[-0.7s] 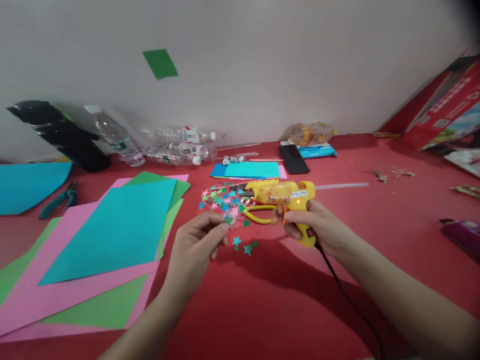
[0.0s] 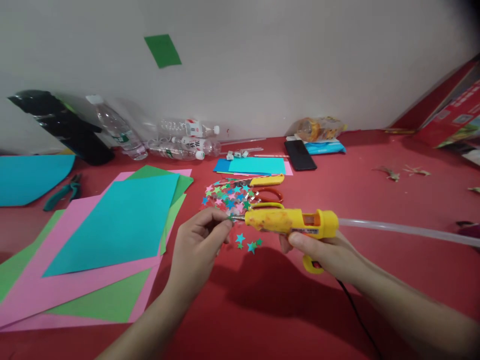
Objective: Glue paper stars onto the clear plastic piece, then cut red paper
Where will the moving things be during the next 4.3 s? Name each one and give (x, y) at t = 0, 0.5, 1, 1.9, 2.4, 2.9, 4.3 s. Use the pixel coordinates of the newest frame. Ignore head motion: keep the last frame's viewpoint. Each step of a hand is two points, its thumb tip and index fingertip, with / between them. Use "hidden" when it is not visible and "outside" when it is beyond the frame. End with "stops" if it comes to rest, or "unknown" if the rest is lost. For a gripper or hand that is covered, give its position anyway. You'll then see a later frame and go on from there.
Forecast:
yellow hot glue gun: (295, 223) (295, 224) (295, 223) (295, 224) (294, 231) (289, 199) (281, 195)
small green paper star: (232, 218) (233, 218) (233, 218) (233, 218) (232, 218) (230, 214) (250, 218)
left hand: (230, 222)/(229, 232) (230, 222)/(230, 231) (229, 223)/(231, 230) (228, 222)/(229, 230) (228, 224)/(233, 230) (228, 218)/(228, 223) (231, 226)/(238, 221)
right hand: (283, 237)/(280, 246) (283, 236)/(287, 249) (283, 238)/(299, 253) (282, 236)/(300, 251) (279, 245)/(276, 235) (286, 189)/(288, 220) (260, 221)/(258, 227)

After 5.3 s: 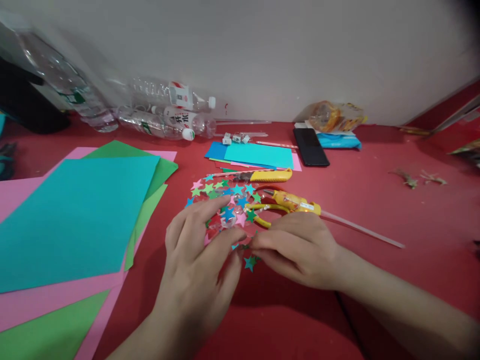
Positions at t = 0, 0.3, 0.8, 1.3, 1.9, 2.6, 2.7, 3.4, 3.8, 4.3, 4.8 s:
small green paper star: (247, 247) (246, 244) (246, 243) (246, 243) hidden hidden hidden (251, 241) (252, 239) (249, 231) (252, 238)
left hand: (228, 243)/(245, 236) (230, 241)/(244, 237) (236, 243)/(246, 239) (233, 242)/(242, 244) (227, 239)/(240, 240) (228, 241)/(238, 241) (226, 239)/(237, 240) (226, 234)/(236, 240) (226, 239)/(238, 233) (234, 238)/(239, 229) (242, 246)/(238, 209)
right hand: (256, 245)/(255, 252) (256, 245)/(252, 246) (254, 240)/(252, 244) (251, 242)/(251, 247) (256, 237)/(250, 241) (257, 235)/(251, 238) (257, 236)/(251, 239) (259, 235)/(253, 238) (263, 229)/(254, 227) (257, 238)/(262, 243) (276, 207)/(258, 193)

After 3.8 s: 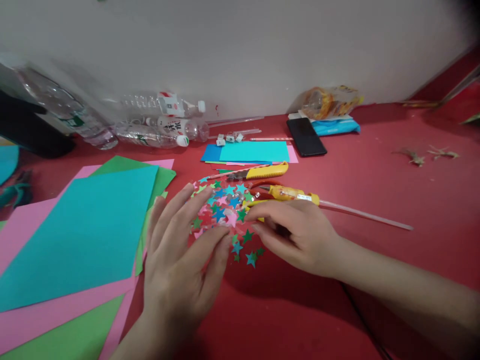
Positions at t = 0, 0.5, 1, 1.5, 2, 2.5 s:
small green paper star: (247, 236) (243, 229) (247, 235) (230, 244) (231, 248) (231, 248)
left hand: (222, 239)/(232, 232) (230, 237)/(232, 228) (240, 243)/(228, 209) (226, 239)/(231, 205) (190, 225)/(192, 189) (210, 222)/(197, 189)
right hand: (256, 226)/(248, 224) (251, 235)/(259, 239) (268, 203)/(249, 191) (264, 218)/(255, 218) (280, 211)/(278, 212) (267, 230)/(256, 229)

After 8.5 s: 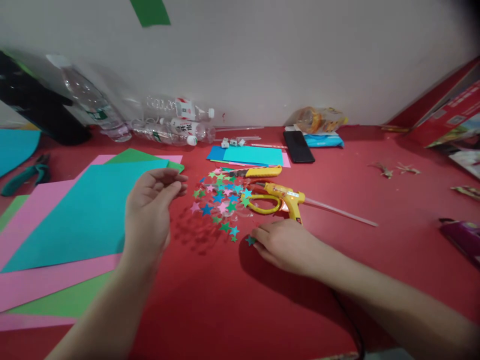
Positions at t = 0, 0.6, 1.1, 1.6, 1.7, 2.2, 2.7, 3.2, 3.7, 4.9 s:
small blue paper star: (250, 240) (250, 240) (255, 241) (261, 242) (263, 246) (254, 241) (249, 222) (239, 228) (239, 227) (235, 220)
left hand: (182, 184)/(177, 172) (212, 211)/(221, 207) (224, 221)/(237, 217) (243, 247)/(254, 237) (246, 250)/(259, 248) (246, 240)/(257, 244) (226, 225)/(233, 221) (226, 228)/(236, 214) (223, 231)/(237, 219) (225, 216)/(235, 218)
right hand: (259, 241)/(263, 244) (263, 235)/(270, 241) (256, 243)/(260, 252) (262, 231)/(266, 241) (261, 233)/(267, 243) (263, 241)/(264, 248) (259, 218)/(257, 227) (249, 225)/(249, 236) (250, 221)/(249, 234) (247, 222)/(241, 225)

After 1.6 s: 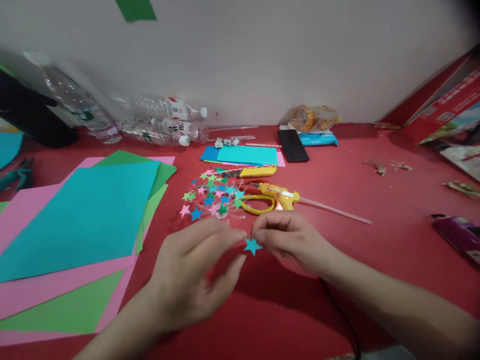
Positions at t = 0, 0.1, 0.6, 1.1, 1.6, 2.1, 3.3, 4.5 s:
small blue paper star: (253, 246) (255, 250) (246, 245) (240, 226) (231, 232) (231, 230) (227, 224) hidden
left hand: (234, 252)/(245, 241) (238, 255)/(250, 253) (236, 245)/(248, 249) (217, 229)/(224, 225) (217, 232)/(227, 217) (214, 235)/(228, 222) (216, 219)/(226, 222) (204, 216)/(214, 210)
right hand: (253, 235)/(259, 244) (252, 237)/(259, 247) (254, 246)/(256, 252) (251, 221)/(248, 231) (241, 229)/(241, 240) (242, 224)/(242, 238) (238, 225)/(232, 229) (235, 225)/(236, 226)

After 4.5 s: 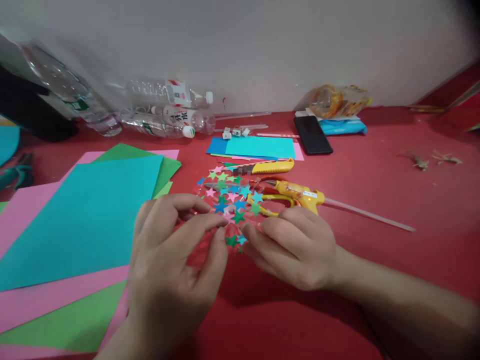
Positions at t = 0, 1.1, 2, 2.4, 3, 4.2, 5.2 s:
clear plastic piece covered with paper stars: (231, 202) (230, 205) (234, 213) (235, 213) (234, 214) (229, 215) (223, 214)
small green paper star: (232, 241) (234, 245) hidden hidden hidden (230, 259) (229, 264)
small blue paper star: hidden hidden (249, 261) (251, 269) (247, 260) (243, 248) (244, 252)
left hand: (216, 227)/(228, 221) (220, 224)/(228, 220) (234, 232)/(241, 216) (232, 231)/(242, 215) (231, 230)/(242, 213) (217, 200)/(215, 189) (232, 230)/(212, 182)
right hand: (253, 236)/(253, 238) (252, 241)/(254, 249) (255, 251)/(248, 250) (254, 256)/(249, 254) (259, 250)/(255, 254) (260, 214)/(250, 194) (262, 241)/(240, 238)

